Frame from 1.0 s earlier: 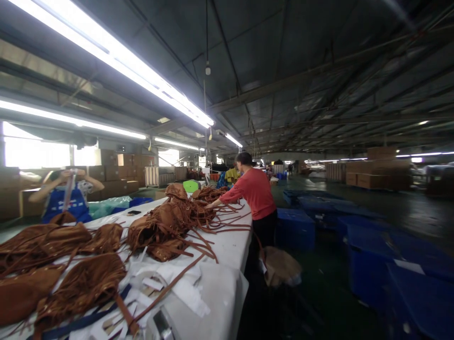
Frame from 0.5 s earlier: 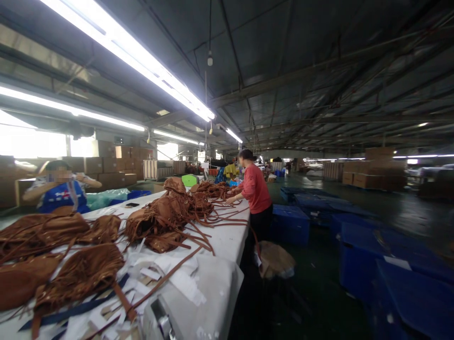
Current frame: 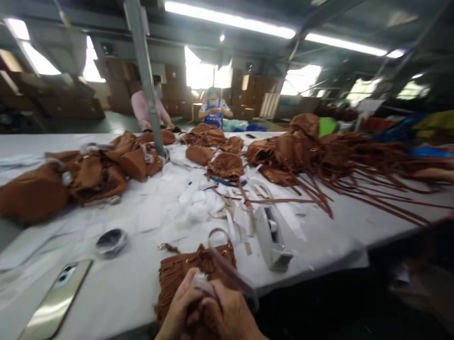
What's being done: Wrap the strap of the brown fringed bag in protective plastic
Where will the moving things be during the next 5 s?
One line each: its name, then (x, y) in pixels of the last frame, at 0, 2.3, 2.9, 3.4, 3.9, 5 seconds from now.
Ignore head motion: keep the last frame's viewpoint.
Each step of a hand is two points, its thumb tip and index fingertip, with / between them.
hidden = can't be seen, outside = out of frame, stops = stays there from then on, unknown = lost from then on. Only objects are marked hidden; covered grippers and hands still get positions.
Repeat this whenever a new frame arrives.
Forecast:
brown strap in clear plastic sleeve: (211, 281) (204, 285) (197, 284) (198, 280) (198, 285) (198, 289)
left hand: (204, 285)/(200, 280) (201, 278)/(202, 282) (178, 256)/(183, 267) (185, 259)/(186, 268) (176, 261)/(183, 272) (197, 280)/(197, 258)
right hand: (202, 299)/(205, 301) (197, 297)/(201, 300) (196, 290)/(196, 288) unknown

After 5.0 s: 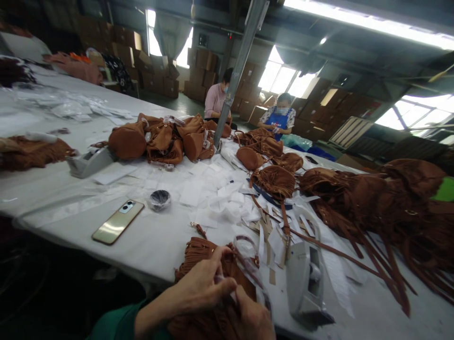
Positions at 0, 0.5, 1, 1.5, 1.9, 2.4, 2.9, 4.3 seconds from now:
brown strap in clear plastic sleeve: (228, 287) (204, 257) (229, 284) (231, 283) (225, 267) (224, 273) (227, 280) (200, 248)
left hand: (237, 281)/(236, 259) (207, 225)/(205, 229) (229, 250)/(228, 252) (241, 287)/(237, 278) (210, 230)/(216, 241) (214, 236)/(213, 249) (222, 244)/(221, 252) (201, 218)/(199, 223)
right hand: (225, 298)/(225, 297) (247, 302)/(251, 304) (220, 296)/(221, 274) (226, 295)/(222, 283) (225, 277)/(224, 268) (219, 285)/(222, 269) (221, 289)/(225, 274) (251, 280)/(264, 251)

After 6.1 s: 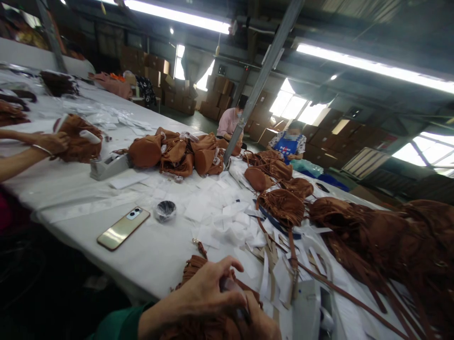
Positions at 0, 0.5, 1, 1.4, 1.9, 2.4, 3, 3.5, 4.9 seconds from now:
brown strap in clear plastic sleeve: (233, 292) (232, 293) (238, 297) (236, 287) (235, 295) (237, 290) (213, 253) (226, 270) (220, 309)
left hand: (245, 299)/(244, 278) (233, 266)/(235, 269) (244, 289)/(247, 284) (253, 297)/(246, 291) (253, 312)/(251, 300) (250, 294)/(254, 290) (224, 230)/(221, 235) (240, 249)/(235, 255) (221, 307)/(219, 308)
right hand: (233, 305)/(233, 287) (236, 299)/(231, 286) (234, 302)/(232, 294) (227, 306)/(228, 287) (226, 311)/(229, 299) (238, 303)/(236, 293) (253, 286)/(250, 300) (251, 265)/(236, 268) (234, 313)/(230, 315)

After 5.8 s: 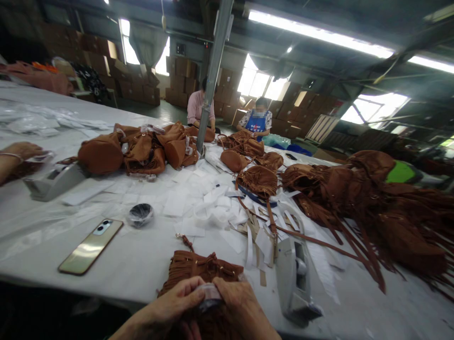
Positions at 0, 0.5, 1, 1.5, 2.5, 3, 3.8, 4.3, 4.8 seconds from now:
brown strap in clear plastic sleeve: (209, 296) (211, 289) (207, 268) (204, 263) (223, 286) (219, 278) (217, 303) (219, 298) (217, 302)
white paper strip: hidden hidden hidden (252, 235) (217, 266) (209, 265) (221, 302) (222, 292) (220, 291)
left hand: (206, 287)/(206, 295) (208, 281)/(209, 292) (199, 252)/(203, 265) (192, 247)/(194, 260) (218, 288)/(217, 276) (210, 278)/(211, 281) (218, 306)/(211, 311) (224, 294)/(217, 309) (224, 295)/(215, 309)
right hand: (218, 295)/(216, 293) (218, 290)/(215, 285) (245, 243)/(244, 240) (260, 248)/(255, 252) (220, 287)/(211, 303) (219, 293)/(218, 288) (226, 290)/(224, 295) (227, 283)/(228, 271) (228, 312)/(225, 291)

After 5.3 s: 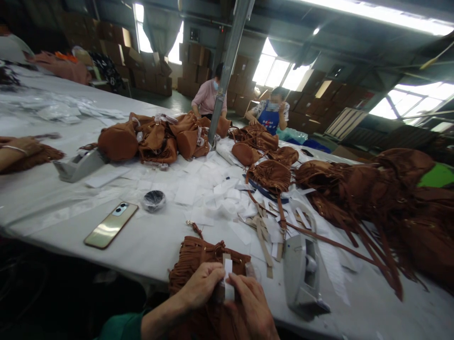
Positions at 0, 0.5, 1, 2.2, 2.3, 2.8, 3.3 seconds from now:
white paper strip: (229, 280) (231, 289) (231, 283) (231, 293) (230, 293) (231, 283) (231, 279)
left hand: (229, 268)/(223, 284) (230, 277)/(227, 290) (235, 289)/(231, 293) (234, 283)/(226, 297) (230, 281)/(227, 295) (227, 278)/(221, 291) (231, 285)/(227, 281)
right hand: (235, 298)/(232, 275) (230, 296)/(229, 273) (234, 298)/(232, 272) (237, 283)/(230, 289) (238, 286)/(229, 291) (234, 286)/(228, 277) (234, 282)/(227, 277)

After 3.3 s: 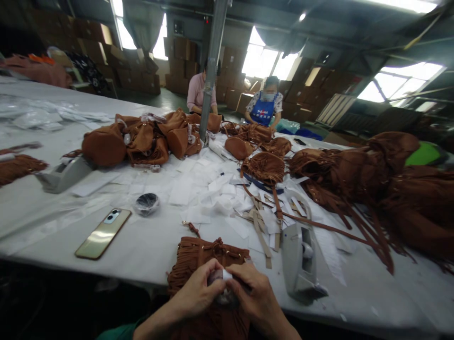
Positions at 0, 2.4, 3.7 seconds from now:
brown strap in clear plastic sleeve: (223, 287) (236, 278) (239, 279)
white paper strip: (226, 276) (230, 271) (236, 278)
left hand: (226, 282)/(222, 278) (232, 273)/(224, 272) (232, 287)/(231, 279)
right hand: (229, 278)/(222, 273) (273, 313)/(268, 315) (240, 284)/(241, 307)

